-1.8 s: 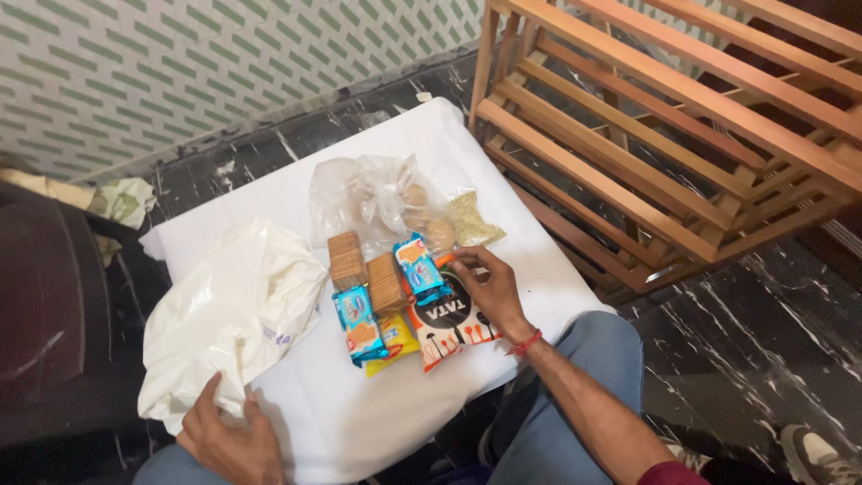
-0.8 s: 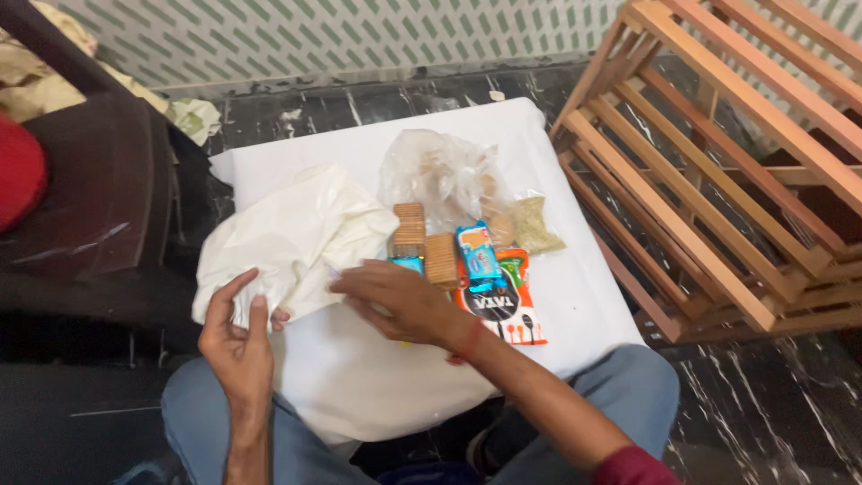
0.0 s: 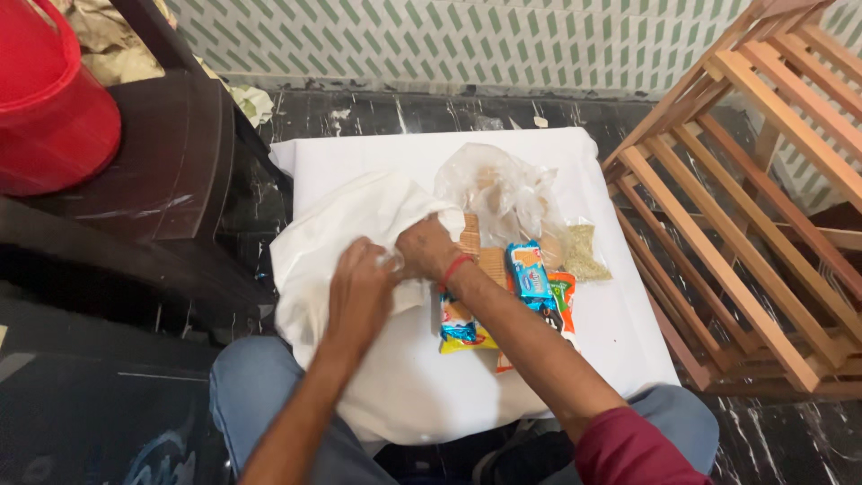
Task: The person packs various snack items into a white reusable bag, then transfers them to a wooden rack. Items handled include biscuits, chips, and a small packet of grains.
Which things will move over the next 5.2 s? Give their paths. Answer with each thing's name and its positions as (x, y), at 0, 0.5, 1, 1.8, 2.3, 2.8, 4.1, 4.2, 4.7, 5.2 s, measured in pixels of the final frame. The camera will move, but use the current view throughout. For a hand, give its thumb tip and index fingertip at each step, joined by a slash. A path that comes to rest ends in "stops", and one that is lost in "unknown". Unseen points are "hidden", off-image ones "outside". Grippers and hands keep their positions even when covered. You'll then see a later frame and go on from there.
white plastic carry bag: (350, 249) (364, 234) (364, 236) (347, 246) (356, 247) (362, 242) (343, 253) (341, 248) (348, 240) (359, 231)
clear bag of potatoes: (496, 195) (496, 195) (496, 195) (496, 195) (494, 188) (520, 168) (346, 222) (337, 219) (357, 244) (351, 239)
left hand: (392, 276)/(400, 260) (357, 223)/(349, 197) (350, 277)/(328, 231) (397, 263)/(398, 234) (307, 290)/(236, 257) (295, 257)/(271, 252) (270, 221)/(281, 224) (272, 221)/(284, 220) (270, 242)/(267, 223) (288, 241)/(266, 218)
right hand: (396, 283)/(408, 249) (398, 278)/(380, 227) (415, 256)/(403, 204) (444, 208)/(439, 190) (517, 203)/(539, 172) (578, 119)/(572, 110) (384, 185)/(354, 149) (366, 223)/(334, 179) (394, 221)/(391, 205) (370, 251)/(380, 220)

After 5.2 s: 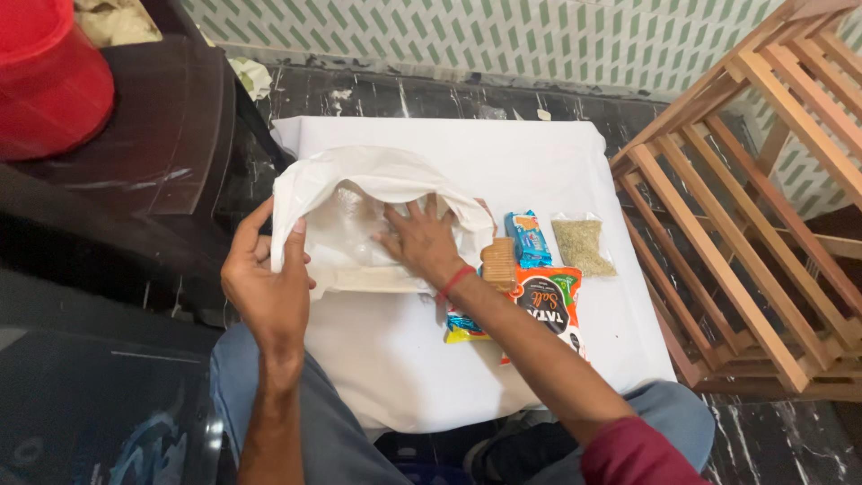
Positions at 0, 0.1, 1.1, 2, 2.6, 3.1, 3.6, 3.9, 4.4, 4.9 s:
white plastic carry bag: (374, 218) (377, 218) (374, 226) (367, 230) (378, 227) (380, 230) (380, 227) (386, 229) (389, 230) (381, 236)
clear bag of potatoes: (357, 226) (359, 226) (402, 226) (427, 233) (410, 233) (406, 234) (403, 227) stops
clear pack of brown biscuits: (500, 263) (500, 263) (500, 263) (500, 263) (500, 263) (500, 263) (500, 263) (503, 252) (529, 252) (374, 258)
left hand: (303, 224)/(280, 199) (306, 226)/(273, 195) (404, 327)/(406, 305) (422, 254)/(424, 223) (387, 218)/(377, 188) (394, 221)/(371, 195) (409, 257)/(403, 236) (409, 251)/(409, 234) (340, 295)/(310, 241) (315, 292)/(315, 276)
right hand: (376, 239)/(387, 209) (376, 232)/(384, 205) (416, 234)/(397, 199) (445, 248)/(447, 183) (416, 239)/(418, 195) (398, 242)/(403, 204) (484, 265)/(483, 251) (488, 263)/(518, 255) (517, 258)/(536, 244) (398, 283)/(384, 241)

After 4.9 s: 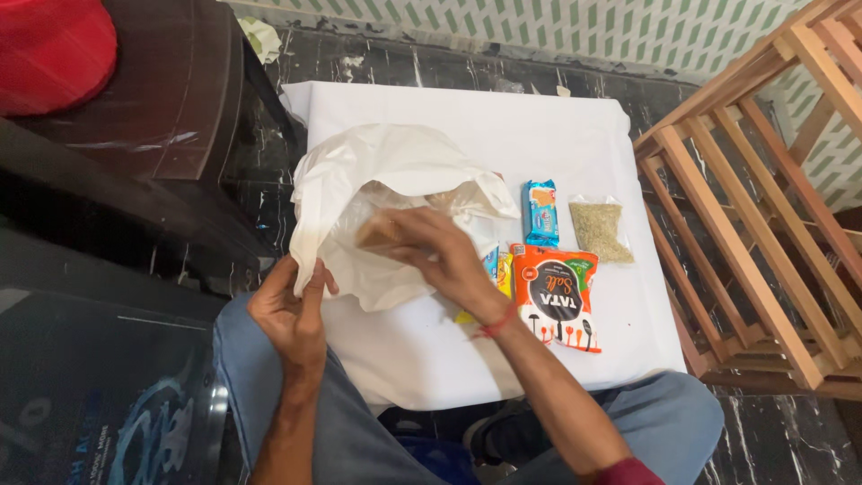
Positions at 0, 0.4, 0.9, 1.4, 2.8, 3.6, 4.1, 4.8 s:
clear pack of brown biscuits: (384, 232) (351, 240) (359, 234) stops
blue biscuit packet: (490, 264) (490, 264) (490, 264) (490, 264) (502, 280) (411, 236) (403, 245) (409, 253)
left hand: (323, 265)/(322, 248) (315, 261)/(306, 235) (320, 264)/(309, 235) (296, 258)/(293, 231) (423, 315)/(440, 296) (425, 320)/(447, 306) stops
right hand: (407, 259)/(393, 214) (368, 258)/(356, 223) (380, 247)/(374, 232) (405, 299)/(415, 258) (480, 289)/(516, 251) (406, 277)/(420, 206) (436, 251)/(413, 226) (428, 265)/(407, 236)

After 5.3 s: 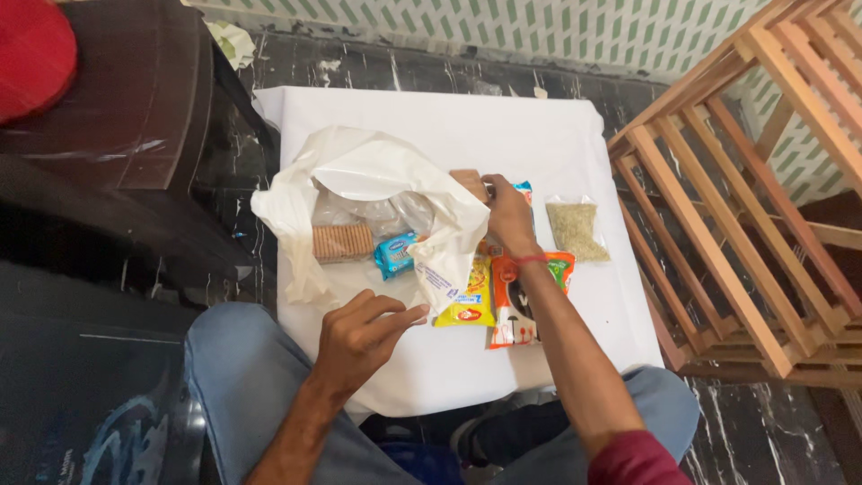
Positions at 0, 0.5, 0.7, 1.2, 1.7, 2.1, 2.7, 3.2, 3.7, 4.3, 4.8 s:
white plastic carry bag: (374, 222) (366, 222) (349, 222) (339, 223) (344, 225) (347, 226) (358, 229) (359, 232) (361, 226) (357, 224) (363, 235)
clear pack of brown biscuits: (469, 186) (517, 159) (511, 164) (335, 271) (333, 258) (340, 261) (340, 261) (340, 261) hidden hidden hidden
yellow Maggi noodle packet: (467, 294) (467, 294) (467, 294) (467, 294) (467, 294) (467, 294) (453, 294) (479, 284) (329, 258) (339, 248) (331, 258)
left hand: (402, 323)/(421, 309) (404, 320)/(387, 306) (352, 288)/(325, 277) (300, 307)/(319, 269) (311, 301)/(334, 277) (306, 309)/(312, 268) (315, 281)/(304, 263) (305, 285)/(295, 271) (297, 301)/(286, 274) (305, 301)/(297, 275) (303, 293)/(293, 269)
right hand: (471, 199)/(487, 176) (525, 172)/(527, 156) (497, 200)/(538, 149) (356, 287)/(334, 252) (342, 283)/(339, 277) (437, 272)/(436, 257) (431, 316)/(479, 256) (496, 298)/(500, 257) (315, 264)/(345, 216) (327, 277)/(335, 240) (476, 254)/(483, 233)

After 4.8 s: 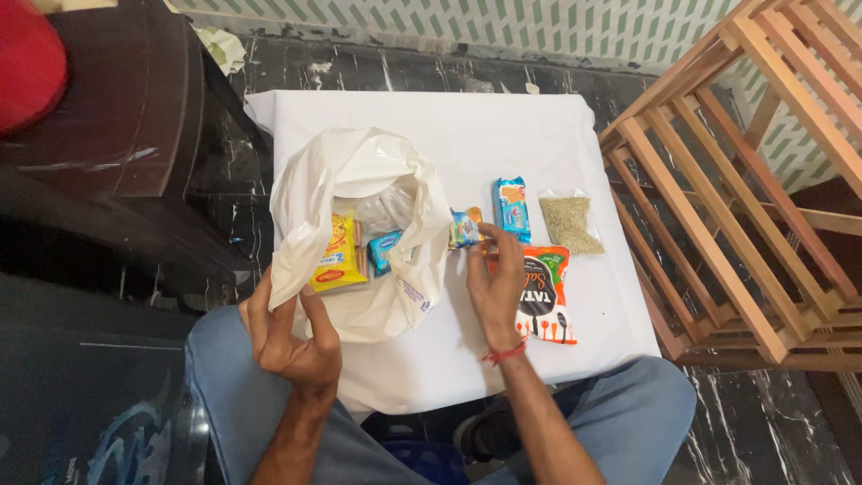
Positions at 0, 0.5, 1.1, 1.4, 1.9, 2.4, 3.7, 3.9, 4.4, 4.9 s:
blue biscuit packet: (512, 210) (512, 210) (512, 210) (512, 210) (512, 210) (512, 210) (512, 210) (512, 210) (509, 203) (457, 255)
small multicolored snack packet: (466, 228) (475, 224) (350, 243) (353, 229) (367, 230) stops
orange Tata Salt packet: (537, 294) (537, 294) (537, 294) (537, 294) (525, 281) (529, 280) (345, 237) stops
left hand: (303, 288)/(292, 263) (297, 285)/(284, 262) (297, 285)/(284, 262) (296, 285)/(282, 262) (297, 281)/(283, 258) (294, 282)/(283, 260) (300, 295)/(295, 281) (295, 295)/(288, 279) (293, 294)/(282, 276) (296, 287)/(274, 269)
right hand: (475, 246)/(481, 226) (463, 242)/(487, 207) (377, 266)/(370, 221) (373, 246)/(376, 235) (496, 277)/(549, 245) (516, 287)/(551, 253) (328, 295)/(358, 233) (361, 294)/(347, 273) (489, 218)/(530, 198) (446, 289)/(470, 246)

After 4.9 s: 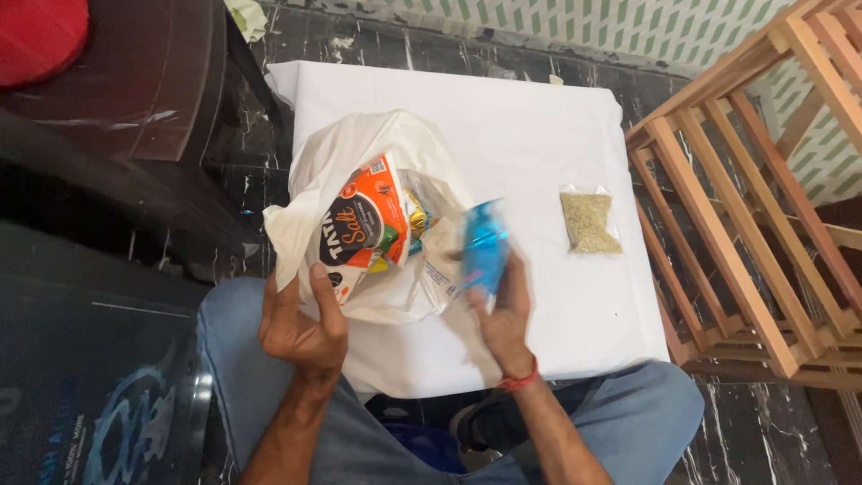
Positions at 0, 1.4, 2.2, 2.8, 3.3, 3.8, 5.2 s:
white plastic carry bag: (370, 216) (378, 205) (388, 208) (392, 208) (404, 215) (397, 216) (715, 298)
clear packet of greenish grains: (589, 221) (589, 221) (523, 242) (433, 237) (456, 223) hidden hidden
left hand: (315, 267)/(295, 247) (305, 267)/(290, 248) (469, 292)/(450, 236) (439, 258)/(400, 217) (452, 267)/(415, 212) (433, 298)/(455, 288) (357, 259)/(358, 244)
right hand: (463, 282)/(491, 240) (513, 237)/(517, 230) (539, 269)/(555, 245) (460, 234)/(480, 219) (534, 206)/(509, 211) (458, 284)/(448, 297) outside

